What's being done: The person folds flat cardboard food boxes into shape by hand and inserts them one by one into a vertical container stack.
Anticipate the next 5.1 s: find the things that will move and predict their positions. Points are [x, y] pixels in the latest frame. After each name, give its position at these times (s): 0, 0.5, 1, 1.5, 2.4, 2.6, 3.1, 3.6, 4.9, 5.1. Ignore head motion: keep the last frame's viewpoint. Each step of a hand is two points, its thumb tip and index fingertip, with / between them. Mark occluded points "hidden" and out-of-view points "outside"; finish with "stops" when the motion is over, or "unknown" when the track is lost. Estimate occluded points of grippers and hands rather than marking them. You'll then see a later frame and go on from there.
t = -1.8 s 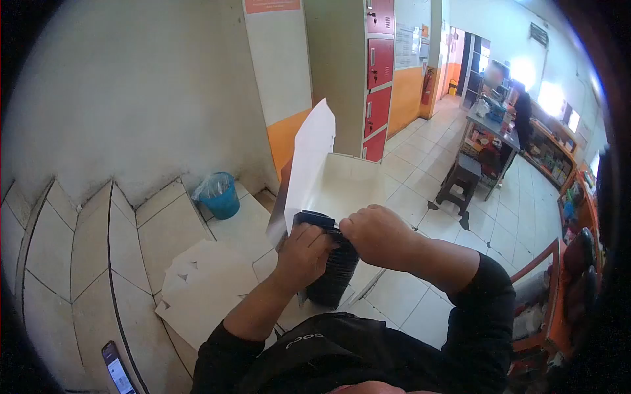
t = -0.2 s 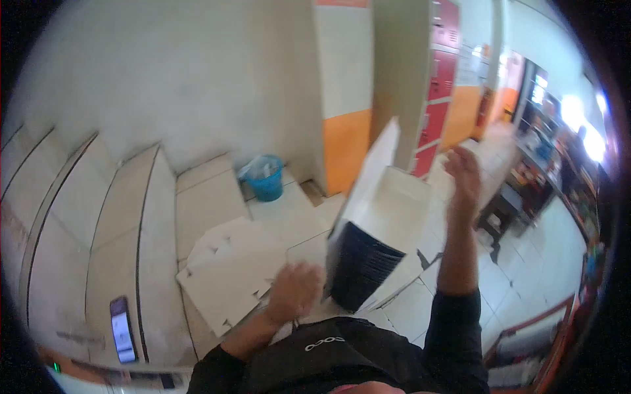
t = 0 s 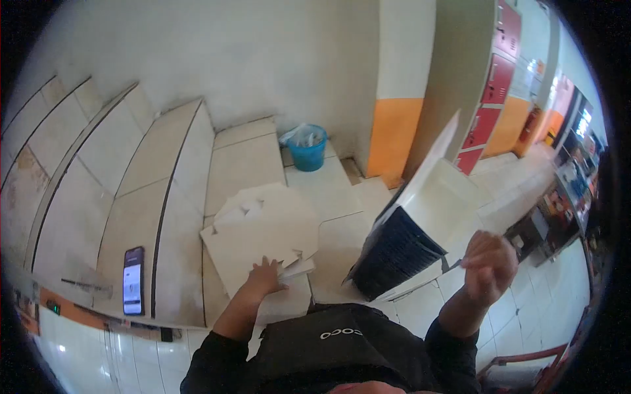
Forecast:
blue and orange cardboard food box: [259, 234] [260, 235] [205, 208] [192, 254] [232, 251] [238, 252] [269, 267] [246, 262] [244, 243] [236, 241]
left hand: [286, 284]/[274, 260] [263, 274]/[262, 268] [203, 239]/[206, 240] [248, 269]/[244, 250] [266, 297]/[272, 293] [259, 301]/[267, 295] [266, 315]/[278, 295] [223, 268]/[220, 254] [264, 269]/[258, 271] [266, 270]/[262, 256]
right hand: [486, 270]/[475, 257] [388, 308]/[392, 297] [302, 307]/[292, 290] [305, 288]/[289, 275] [260, 251]/[256, 236] [254, 256]/[249, 241] [265, 285]/[263, 277] [291, 222]/[288, 222] [280, 276]/[276, 266] [268, 274]/[268, 263]

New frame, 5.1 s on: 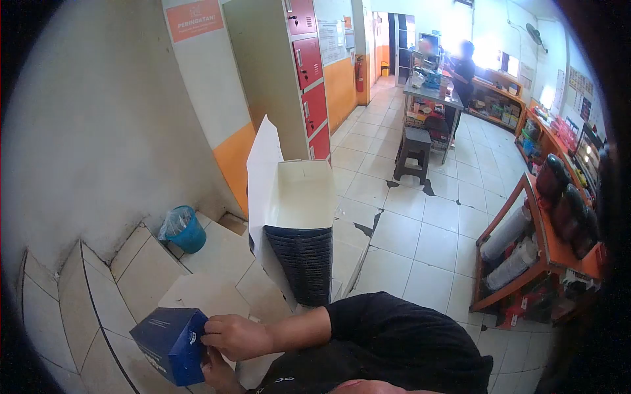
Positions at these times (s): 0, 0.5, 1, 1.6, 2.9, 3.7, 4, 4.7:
blue and orange cardboard food box: [173, 343] [211, 329] [216, 339] [293, 55] [283, 179] [287, 183] [289, 187] [271, 213]
left hand: [218, 349]/[207, 341] [251, 359]/[247, 350] [254, 371]/[246, 364] [291, 262]/[300, 242] [301, 238]/[296, 232] [298, 235]/[296, 232] [300, 236]/[299, 231] [239, 358]/[219, 346]
right hand: [218, 350]/[209, 343] [225, 362]/[221, 355] [249, 373]/[237, 369] [288, 147]/[302, 131] [317, 220]/[312, 210] [295, 170]/[289, 146] [297, 172]/[292, 149] [334, 313]/[310, 307]

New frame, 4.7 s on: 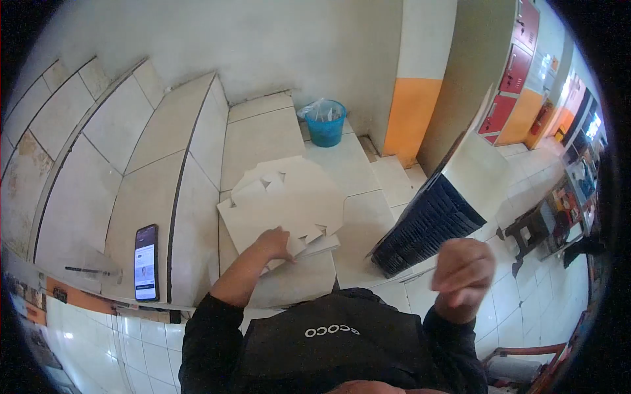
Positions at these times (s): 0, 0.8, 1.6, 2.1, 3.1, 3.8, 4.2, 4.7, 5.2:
blue and orange cardboard food box: [279, 212] [282, 215] [269, 201] [271, 190] [288, 241] [235, 197] [253, 215] [261, 217] [267, 201]
left hand: [292, 262]/[284, 238] [286, 240]/[289, 239] [276, 217]/[271, 198] [313, 222]/[313, 203] [256, 265]/[259, 247] [265, 231]/[261, 221] [272, 226]/[271, 221] [299, 230]/[295, 222] [311, 239]/[312, 231]
right hand: [460, 307]/[448, 287] [365, 300]/[357, 293] [332, 236]/[320, 220] [321, 230]/[319, 217] [336, 197]/[335, 196] [315, 223]/[313, 212] [307, 232]/[314, 214] [317, 243]/[307, 232] [307, 244]/[302, 234]

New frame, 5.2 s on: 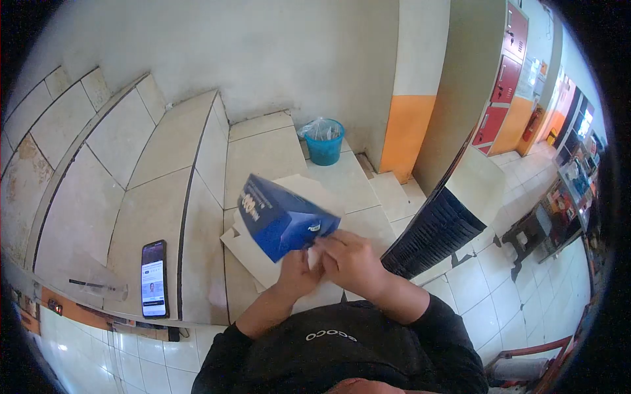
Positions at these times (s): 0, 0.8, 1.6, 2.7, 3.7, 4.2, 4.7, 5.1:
blue and orange cardboard food box: [284, 217] [309, 242] [484, 153] [483, 164] [473, 166] [475, 171] [467, 178] [462, 183]
left hand: [325, 252]/[326, 244] [312, 286]/[319, 279] [465, 219]/[471, 212] [464, 215]/[466, 205] [463, 206]/[465, 201] [488, 233]/[495, 205] [494, 222]/[489, 219] [484, 223]/[479, 224]
right hand: [323, 256]/[318, 247] [325, 284]/[318, 277] [494, 189]/[499, 173] [482, 212]/[483, 203] [487, 148]/[489, 138] [481, 161]/[481, 147] [478, 165]/[481, 154] [474, 171]/[477, 162]

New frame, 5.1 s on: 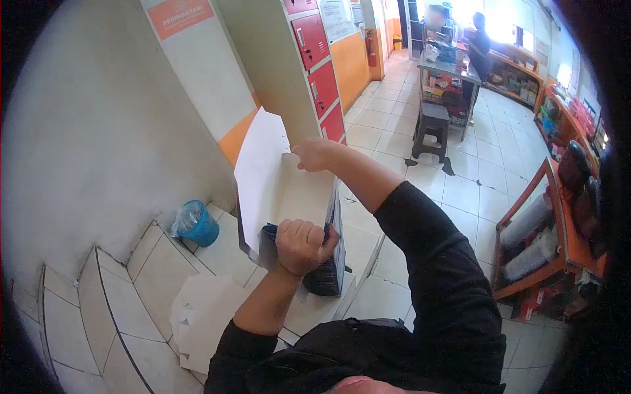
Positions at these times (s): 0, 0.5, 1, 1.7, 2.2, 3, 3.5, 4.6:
blue and orange cardboard food box: [212, 315] [212, 315] [212, 315] [207, 326] [213, 328] [215, 325] [212, 323] [175, 333]
left hand: [327, 225]/[317, 237] [331, 235]/[319, 239] [315, 261]/[306, 260] [240, 356]/[233, 350] [227, 348]/[232, 345] [220, 342]/[229, 337] [229, 347]/[233, 339] [172, 350]/[164, 337]
right hand: [301, 169]/[299, 157] [295, 171]/[300, 161] [286, 156]/[295, 151] [302, 345]/[297, 341] [280, 361]/[281, 361] [239, 346]/[245, 335] [234, 359]/[234, 339] [230, 351]/[206, 340]

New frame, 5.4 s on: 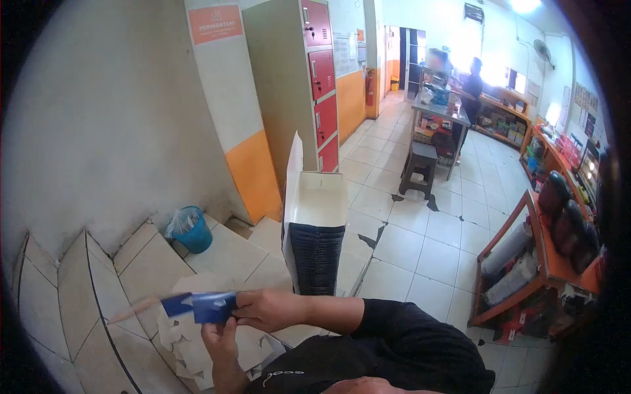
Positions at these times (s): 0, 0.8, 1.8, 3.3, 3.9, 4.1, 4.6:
blue and orange cardboard food box: [197, 307] [250, 317] [178, 305] [243, 322] [224, 315] [182, 257] [312, 173]
left hand: [232, 316]/[221, 302] [277, 355]/[275, 347] [196, 340]/[198, 334] [275, 337]/[275, 327] [259, 333]/[254, 324] [228, 306]/[217, 297] [326, 241]/[329, 225]
right hand: [244, 319]/[232, 308] [261, 335]/[261, 332] [224, 336]/[213, 294] [240, 304]/[241, 302] [258, 318]/[251, 315] [235, 290]/[234, 288] [329, 184]/[332, 170]

